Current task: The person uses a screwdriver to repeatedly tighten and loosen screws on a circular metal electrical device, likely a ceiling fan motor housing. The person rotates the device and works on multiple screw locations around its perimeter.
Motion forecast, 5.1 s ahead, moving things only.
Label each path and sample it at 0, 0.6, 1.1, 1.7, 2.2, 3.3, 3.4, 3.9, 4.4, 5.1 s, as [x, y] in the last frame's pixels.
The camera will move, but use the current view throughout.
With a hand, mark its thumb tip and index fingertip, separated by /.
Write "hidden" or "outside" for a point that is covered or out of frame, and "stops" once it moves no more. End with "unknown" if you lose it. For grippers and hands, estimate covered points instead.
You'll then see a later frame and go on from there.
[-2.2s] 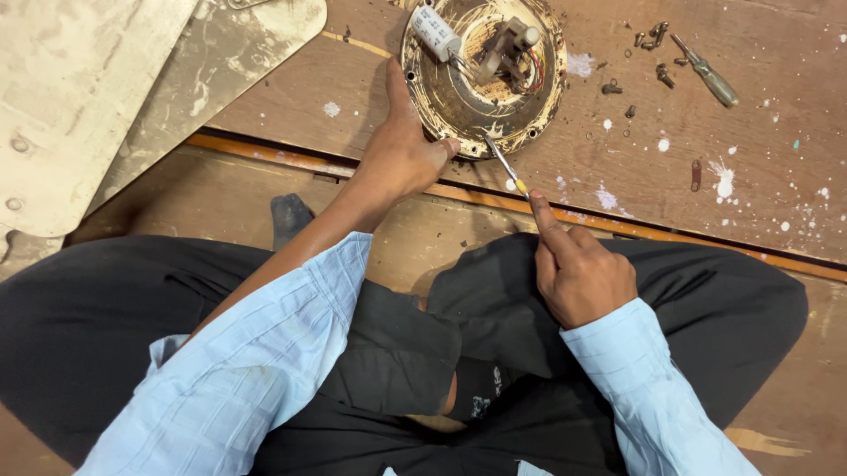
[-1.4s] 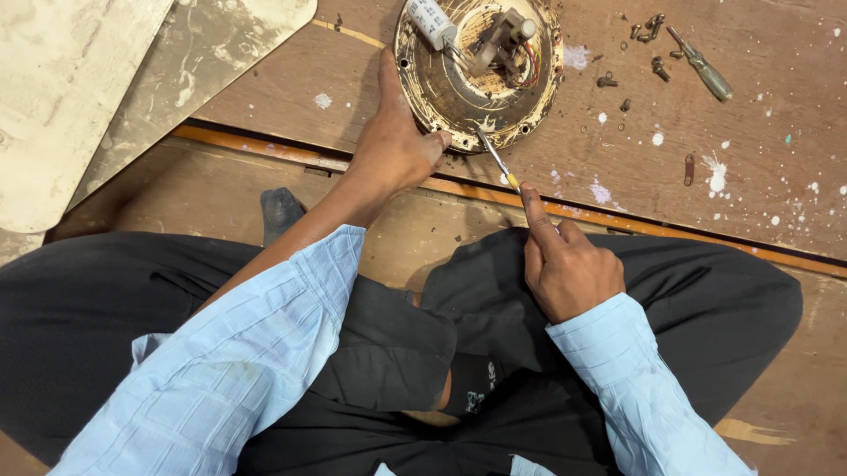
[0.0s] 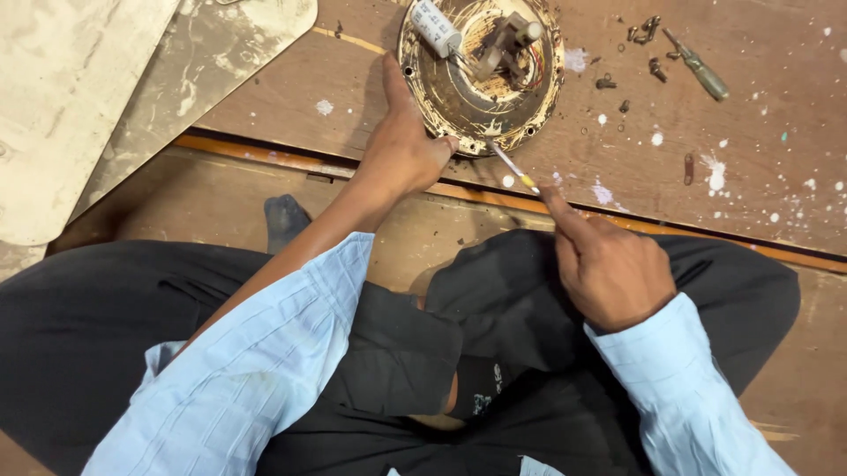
screwdriver with yellow band: [531, 185] [474, 154] [493, 171] [496, 166] [495, 164] [489, 152] [502, 163] [490, 154] [505, 169] [499, 165]
left hand: [450, 142]/[376, 56] [449, 140]/[376, 48] [455, 138]/[380, 48] [453, 136]/[385, 46] [427, 117]/[393, 31] [426, 126]/[396, 57] [442, 125]/[393, 69] [427, 99]/[391, 61] [438, 115]/[368, 78] [449, 127]/[373, 86]
right hand: [559, 233]/[543, 185] [501, 210]/[485, 153] [520, 220]/[503, 167] [532, 212]/[516, 169] [536, 202]/[518, 167] [521, 198]/[511, 163] [535, 210]/[525, 172] [520, 203]/[507, 156] [528, 221]/[521, 170] [515, 218]/[514, 172]

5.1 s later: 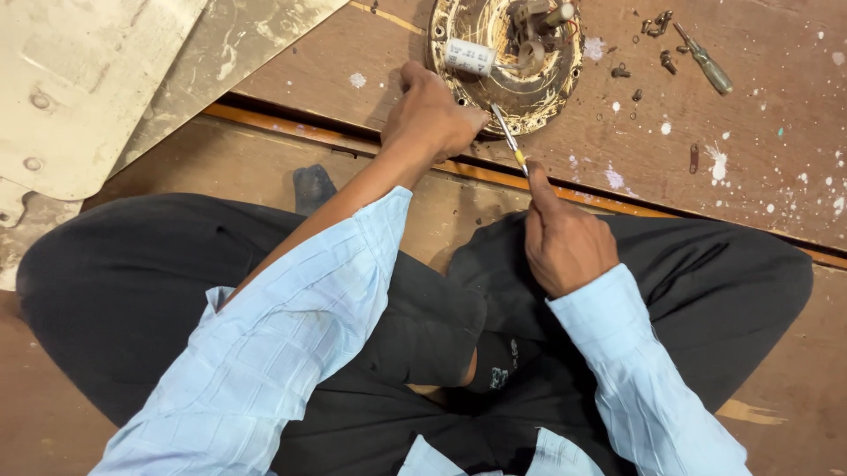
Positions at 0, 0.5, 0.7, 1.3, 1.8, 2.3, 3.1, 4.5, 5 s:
screwdriver with yellow band: [521, 159] [516, 162] [531, 166] [528, 145] [533, 134] [552, 148] [562, 148] [588, 121] [560, 129]
left hand: [475, 121]/[401, 78] [477, 126]/[403, 78] [482, 123]/[405, 78] [482, 124]/[409, 82] [484, 124]/[410, 79] [475, 126]/[409, 82] [472, 126]/[410, 82] [481, 119]/[418, 79] [470, 121]/[423, 83]
right hand: [534, 210]/[535, 167] [532, 213]/[531, 165] [539, 216]/[542, 166] [542, 195]/[541, 156] [545, 183]/[543, 145] [560, 193]/[560, 159] [560, 191]/[567, 157] [593, 161]/[586, 119] [568, 155]/[562, 106]

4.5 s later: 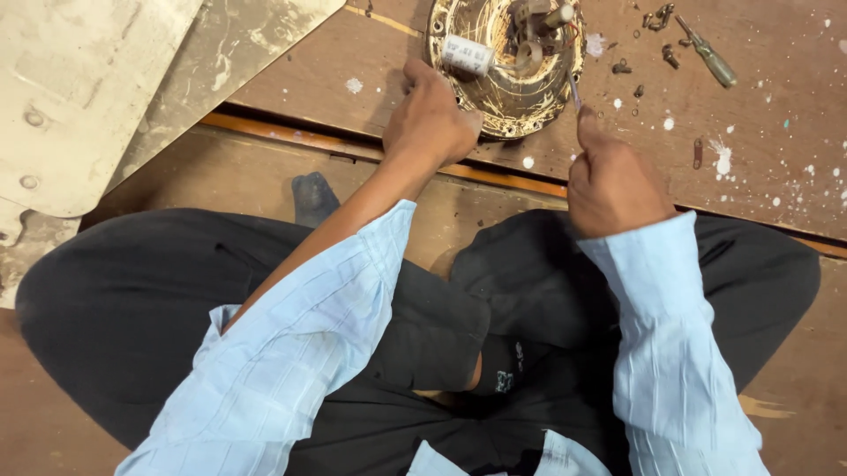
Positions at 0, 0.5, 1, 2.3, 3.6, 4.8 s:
screwdriver with yellow band: [582, 116] [554, 126] [573, 110] [572, 143] [565, 144] [560, 137]
right hand: [589, 158]/[581, 114] [562, 153]/[555, 103] [578, 161]/[574, 116] [579, 184]/[574, 139] [570, 187]/[571, 138] [568, 179]/[566, 129]

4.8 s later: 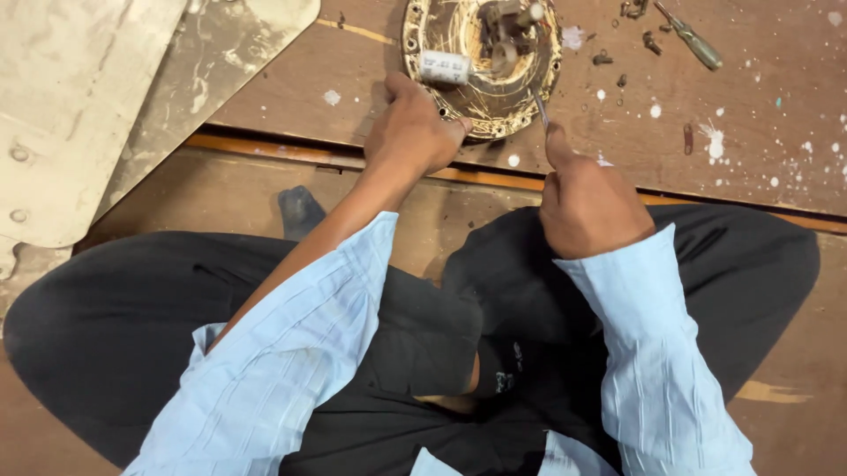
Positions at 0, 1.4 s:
screwdriver with yellow band: [549, 130] [543, 103]
right hand: [560, 171]/[555, 121] [559, 146]/[550, 97]

